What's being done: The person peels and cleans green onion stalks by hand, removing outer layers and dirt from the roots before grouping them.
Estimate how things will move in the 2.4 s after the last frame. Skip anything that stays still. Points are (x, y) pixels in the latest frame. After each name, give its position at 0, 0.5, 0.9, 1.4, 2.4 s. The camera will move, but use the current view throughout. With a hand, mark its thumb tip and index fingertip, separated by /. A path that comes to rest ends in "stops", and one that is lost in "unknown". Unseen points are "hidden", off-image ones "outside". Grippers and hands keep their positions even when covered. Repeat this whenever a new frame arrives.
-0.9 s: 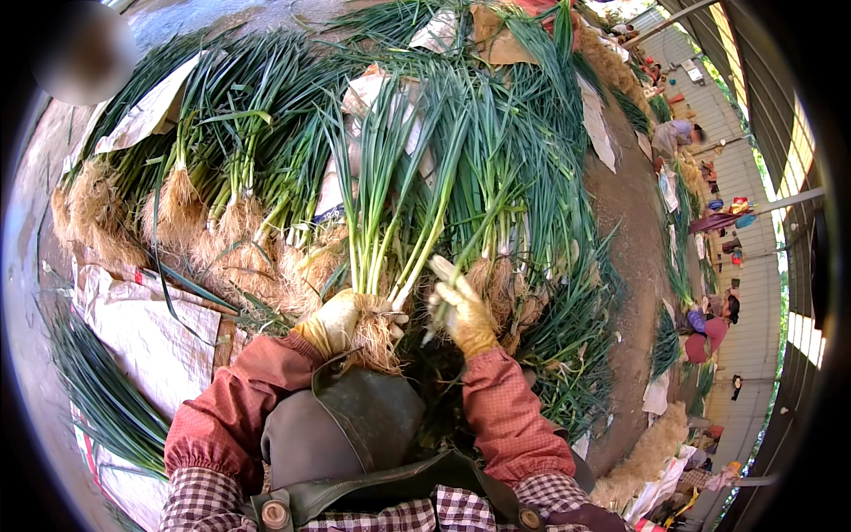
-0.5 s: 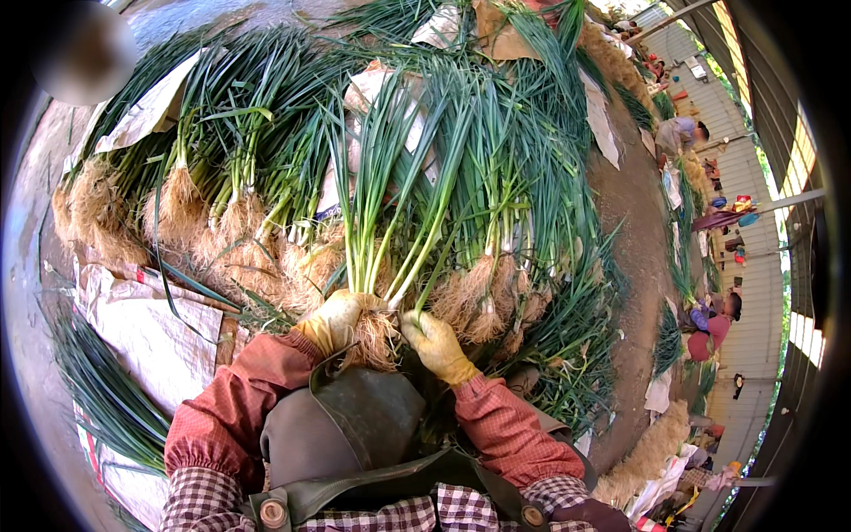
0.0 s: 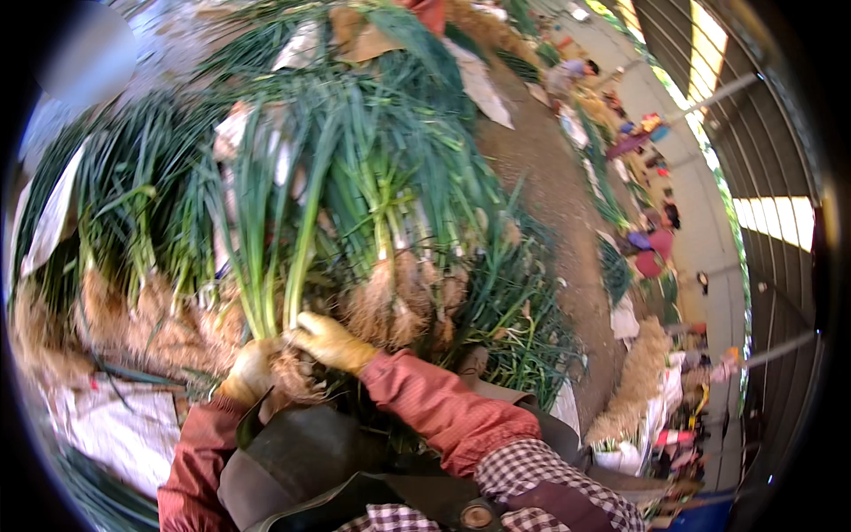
left hand: (279, 341)/(293, 343) (275, 345)/(285, 348) (296, 355)/(300, 356) (293, 351)/(299, 342) (310, 351)/(311, 344)
right hand: (283, 339)/(288, 338) (291, 372)/(297, 367) (295, 322)/(295, 326) (345, 373)/(343, 352) (320, 334)/(316, 336)

